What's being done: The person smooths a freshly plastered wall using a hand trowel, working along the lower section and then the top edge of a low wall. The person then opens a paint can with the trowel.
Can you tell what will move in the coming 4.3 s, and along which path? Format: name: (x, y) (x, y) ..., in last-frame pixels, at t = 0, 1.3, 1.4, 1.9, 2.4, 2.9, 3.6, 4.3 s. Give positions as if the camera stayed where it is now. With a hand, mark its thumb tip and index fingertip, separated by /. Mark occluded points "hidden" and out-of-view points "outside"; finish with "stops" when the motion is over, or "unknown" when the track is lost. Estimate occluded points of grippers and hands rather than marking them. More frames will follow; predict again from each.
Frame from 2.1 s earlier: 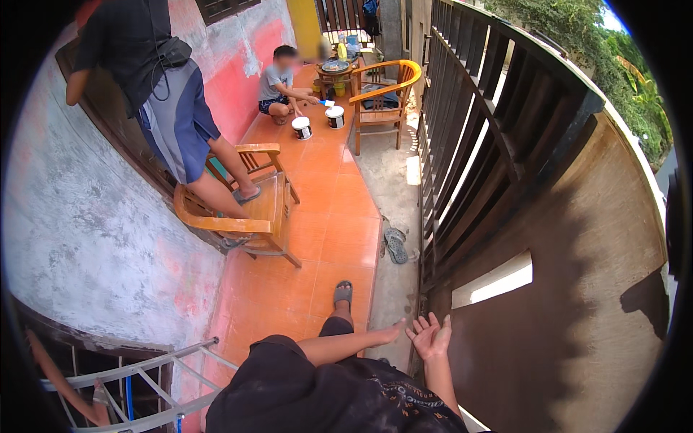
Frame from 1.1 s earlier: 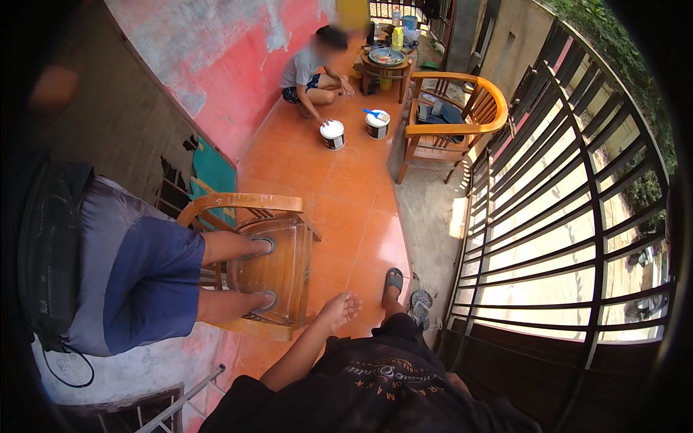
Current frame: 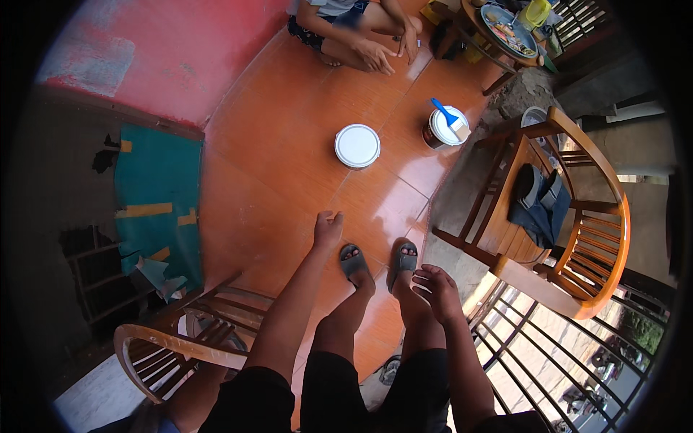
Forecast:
black paint can with white lid: (357, 146) (361, 194) (361, 194) (367, 197) (379, 193) (371, 196) (350, 203) (348, 205)
left hand: (338, 211)/(329, 213) (336, 188)/(336, 192) (343, 184)/(340, 188) (363, 204)/(354, 200) (390, 195)/(382, 190) (363, 210)/(358, 205) (328, 209)/(325, 202) (354, 219)/(323, 207)
right hand: (434, 269)/(422, 265) (370, 172)/(374, 175) (371, 182)/(376, 176) (382, 193)/(386, 181) (397, 170)/(397, 173) (385, 180)/(384, 172) (371, 190)/(366, 188) (366, 219)/(371, 197)

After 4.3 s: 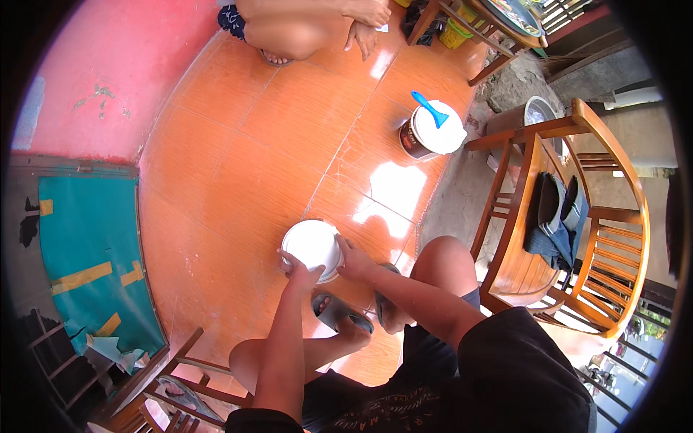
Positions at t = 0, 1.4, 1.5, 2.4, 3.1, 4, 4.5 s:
black paint can with white lid: (311, 250) (309, 253) (309, 253) (309, 253) (319, 251) (312, 268) (310, 270)
metal hand trowel: hidden hidden hidden hidden (378, 214) (337, 267) (346, 287)
left hand: (322, 267)/(280, 254) outside outside/(309, 426) (344, 287)/(346, 292) (312, 231)/(290, 234) (288, 271)/(283, 266) (287, 279)/(280, 274)
right hand: (338, 268)/(341, 237) (603, 319)/(594, 315) (617, 243)/(606, 241) (562, 66)/(559, 69) (373, 229)/(375, 246) (355, 271)/(364, 269) (366, 283)/(368, 276)

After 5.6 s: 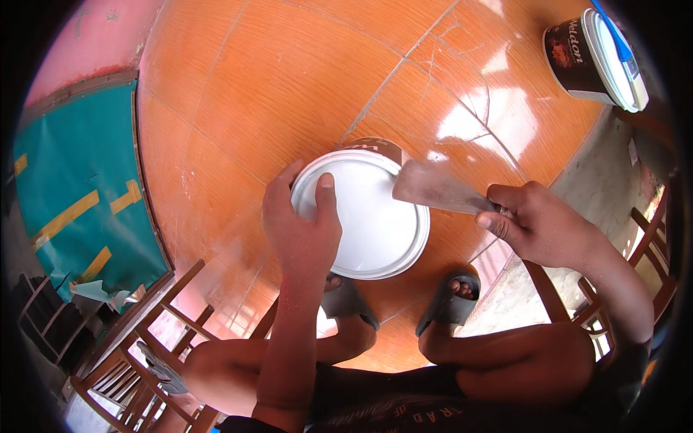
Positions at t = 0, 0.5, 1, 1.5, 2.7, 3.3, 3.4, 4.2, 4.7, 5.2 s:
black paint can with white lid: (362, 210) (366, 186) (364, 177) (361, 179) (361, 192) (372, 193) (378, 199) (388, 217) (384, 218) (361, 214)
metal hand trowel: (446, 193) (447, 198) (416, 183) (453, 197) (433, 184) (475, 169) (476, 148) (465, 134) (489, 118) (463, 164)
left hand: (333, 173)/(312, 168) (324, 194)/(296, 182) (326, 196)/(298, 178) (334, 197)/(300, 185) (331, 190)/(298, 179) (341, 175)/(312, 143) (352, 172)/(339, 144) (349, 162)/(348, 146) (363, 164)/(376, 147) (370, 163)/(364, 156)
right hand: (479, 220)/(503, 221) (483, 220)/(502, 217) (459, 207)/(489, 203) (497, 224)/(522, 216) (465, 206)/(496, 211) (506, 185)/(528, 186) (506, 169)/(519, 174) (477, 160)/(481, 157) (497, 143)/(498, 155) (489, 203)/(490, 216)

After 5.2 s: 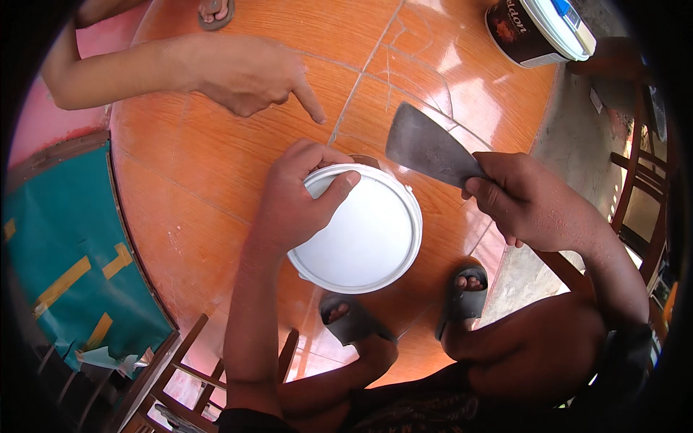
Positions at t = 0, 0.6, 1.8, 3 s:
metal hand trowel: (440, 155) (436, 184) (429, 192) (414, 208)
left hand: (352, 177)/(345, 172) (354, 175)/(340, 172) (342, 197)/(333, 169) (341, 199)/(329, 173)
right hand: (474, 184)/(478, 197) (473, 220)/(485, 222) (458, 234)/(464, 226) (466, 254)/(466, 221)

